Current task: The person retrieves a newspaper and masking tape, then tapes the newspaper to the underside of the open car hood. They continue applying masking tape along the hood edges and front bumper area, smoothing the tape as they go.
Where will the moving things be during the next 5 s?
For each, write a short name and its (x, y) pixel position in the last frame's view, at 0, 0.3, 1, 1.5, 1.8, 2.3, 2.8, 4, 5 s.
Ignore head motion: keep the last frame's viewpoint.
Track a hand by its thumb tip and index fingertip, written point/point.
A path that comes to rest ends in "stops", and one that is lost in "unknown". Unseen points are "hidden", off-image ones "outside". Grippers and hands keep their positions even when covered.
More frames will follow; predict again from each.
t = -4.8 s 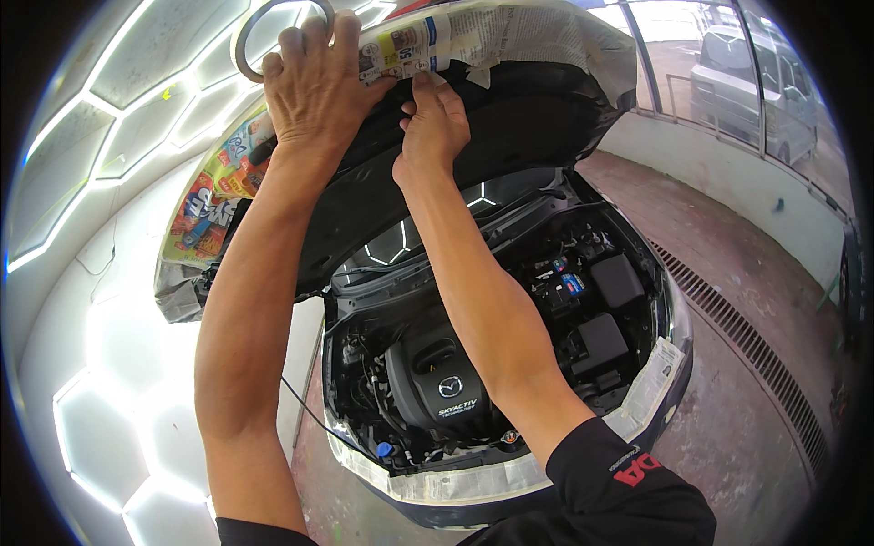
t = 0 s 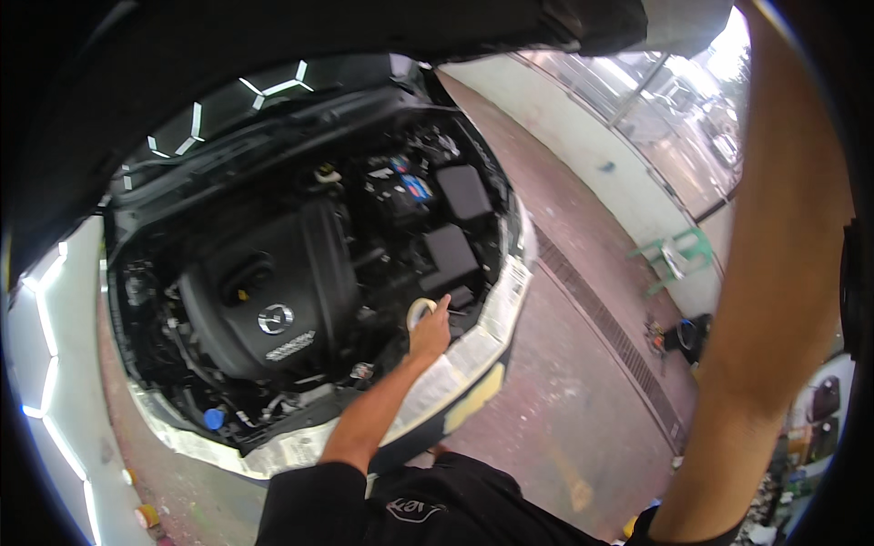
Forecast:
roll of masking tape: (423, 315) (272, 424) outside outside outside outside outside outside outside
black car hood: hidden hidden (256, 383) (396, 359) (396, 361) (373, 395) (361, 388) (354, 428) (325, 431)
thin black hood prop rod: (389, 366) (323, 436) hidden hidden hidden hidden hidden hidden hidden
left hand: (446, 318)/(447, 302) (234, 418)/(274, 413) (245, 545)/(260, 542) (246, 528)/(269, 518) (266, 536)/(290, 533) (314, 537)/(334, 532) (322, 532)/(340, 528) (299, 532)/(276, 534) (297, 545)/(285, 542)

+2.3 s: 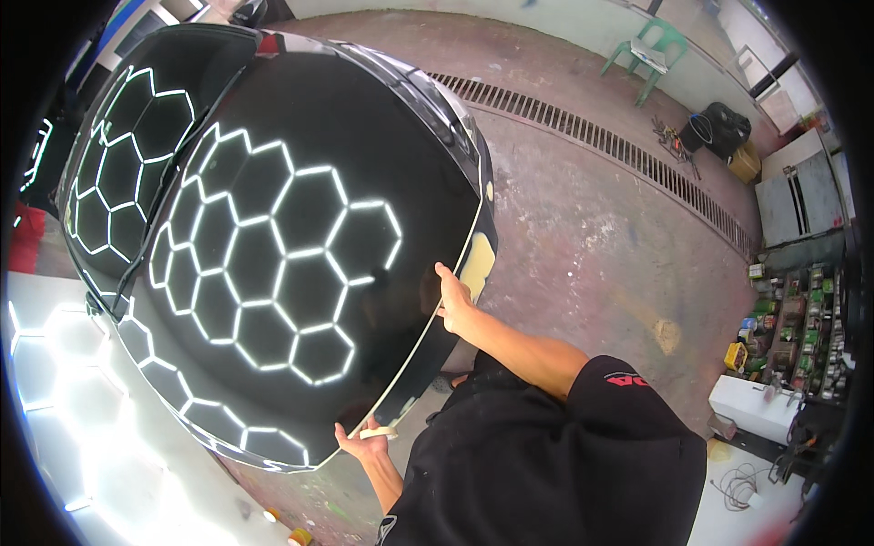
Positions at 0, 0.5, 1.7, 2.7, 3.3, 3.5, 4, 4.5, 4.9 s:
roll of masking tape: (377, 433) (392, 428) (346, 458) (362, 471) (337, 459) (365, 476) (381, 476) (374, 441) (363, 461)
black car hood: (298, 253) (302, 260) (314, 296) (308, 319) (312, 316) (315, 320) (310, 333) (312, 310) (295, 335)
left hand: (335, 422)/(356, 412) (352, 420)/(370, 410) (328, 427)/(316, 442) (343, 447)/(336, 451) (323, 438)/(315, 441) (347, 454)/(341, 456) (368, 457)/(362, 457) (349, 431)/(352, 431) (345, 442)/(343, 444)
right hand: (441, 263)/(434, 279) (449, 277)/(449, 293) (443, 260)/(461, 236) (468, 229)/(484, 213) (464, 199)/(480, 188) (476, 213)/(483, 203) (468, 262)/(476, 237) (470, 247)/(481, 249) (431, 323)/(435, 305)

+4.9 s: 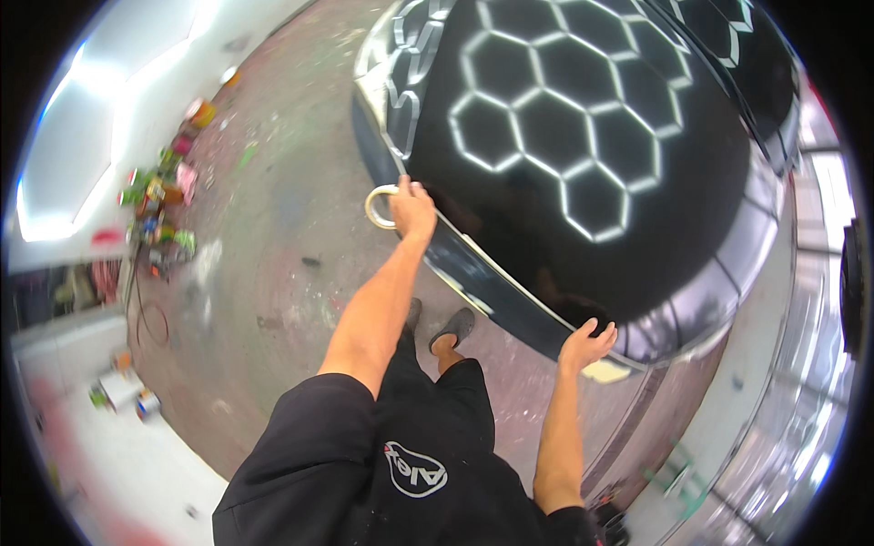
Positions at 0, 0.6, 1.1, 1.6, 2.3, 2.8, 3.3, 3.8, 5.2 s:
roll of masking tape: (385, 207) (410, 220) (412, 225) (424, 241) (433, 216) (418, 236) (348, 335) (317, 388) (319, 365)
black car hood: (587, 150) (543, 121) (547, 124) (591, 177) (649, 208) (621, 164) (572, 135) (593, 125) (614, 138)
left hand: (422, 185)/(410, 178) (444, 189)/(417, 190) (441, 199)/(421, 197) (486, 243)/(451, 214) (487, 210)/(439, 211) (464, 229)/(445, 218) (355, 327)/(358, 324) (325, 378)/(330, 377) (328, 358)/(336, 357)
right hand: (592, 322)/(603, 324) (418, 146)/(415, 125) (413, 143)/(414, 125) (578, 342)/(588, 338) (646, 352)/(642, 364) (644, 353)/(644, 360) (497, 260)/(500, 231) (429, 180)/(428, 151) (432, 148)/(439, 130)

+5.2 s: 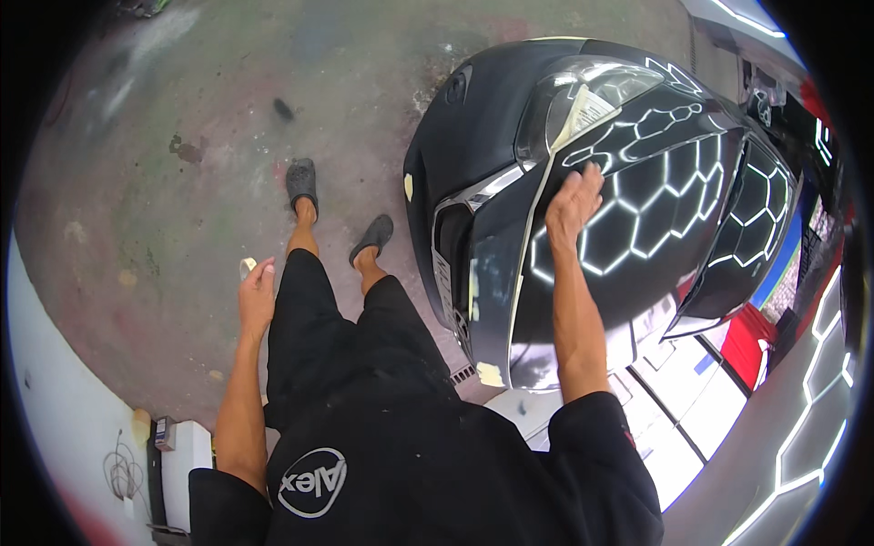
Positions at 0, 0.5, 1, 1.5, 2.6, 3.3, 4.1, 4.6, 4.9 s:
roll of masking tape: (249, 269) (250, 240) (252, 208) (479, 309) (532, 398) (590, 366) (662, 305) (686, 262) (681, 262)
black car driver's door: hidden hidden hidden hidden (680, 282) (680, 282) (680, 282) (680, 282) (705, 234)
left hand: (267, 269)/(272, 264) (219, 283)/(222, 286) (260, 214)/(267, 208) (473, 326)/(481, 315) (525, 406)/(524, 404) (589, 369)/(595, 361) (664, 308)/(667, 298) (695, 262)/(696, 253) (691, 257)/(688, 250)
right hand: (567, 173)/(580, 159) (426, 312)/(426, 305) (338, 395)/(331, 388) (302, 399)/(295, 392) (455, 432)/(450, 428) (526, 394)/(522, 393) (598, 349)/(593, 348) (646, 316)/(642, 316) (687, 291)/(685, 288)

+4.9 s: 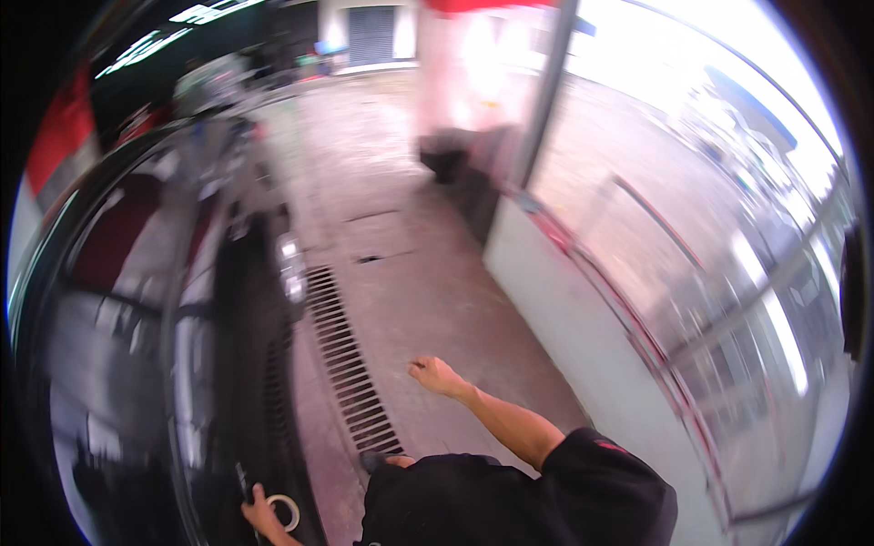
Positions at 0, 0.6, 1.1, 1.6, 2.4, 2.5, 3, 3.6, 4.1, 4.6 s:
roll of masking tape: (281, 513) hidden hidden (546, 473) hidden hidden hidden (557, 456) (400, 444) (358, 456)
black car driver's door: (178, 471) outside outside outside outside outside outside outside outside hidden
left hand: (251, 483)/(245, 492) (301, 490)/(287, 505) (471, 492)/(488, 516) (534, 504)/(556, 501) outside outside outside (573, 473)/(562, 477) (354, 445)/(373, 464) (352, 445)/(362, 481)
right hand: (407, 367)/(408, 364) (118, 391)/(118, 391) (354, 399)/(351, 516) outside outside outside outside (325, 535)/(337, 534) (335, 426)/(339, 425) (358, 415)/(361, 416)

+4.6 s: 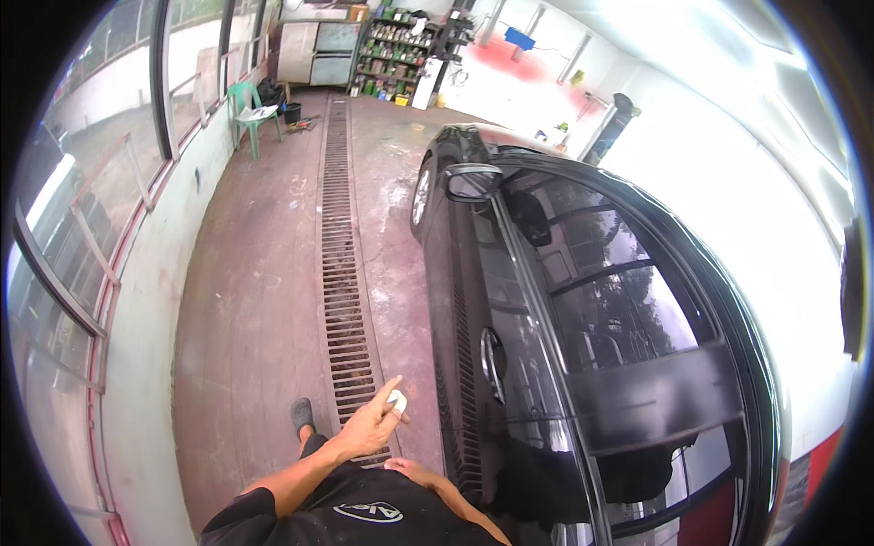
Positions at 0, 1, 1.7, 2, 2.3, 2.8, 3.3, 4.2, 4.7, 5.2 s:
roll of masking tape: (396, 403) (325, 143) (343, 94) (345, 100) (365, 102) (389, 105) (468, 98) (535, 138) stops
black car hood: (498, 136) (498, 136) (498, 136) (498, 136) (498, 136) (498, 136) (498, 136) (498, 136) (541, 157) (539, 151)
left hand: (400, 412)/(397, 378) (320, 141)/(331, 136) (383, 90)/(387, 93) (379, 103)/(380, 108) (367, 112)/(365, 115) (399, 109)/(397, 111) (479, 101)/(477, 106) (541, 138)/(533, 146) stops
right hand: (387, 464)/(383, 464) (331, 146)/(321, 151) (349, 91)/(341, 102) (388, 103)/(387, 112) (424, 103)/(421, 110) (453, 105)/(449, 112) (488, 116)/(483, 122) (506, 122)/(506, 132) (514, 122)/(516, 132) (516, 122)/(521, 132)

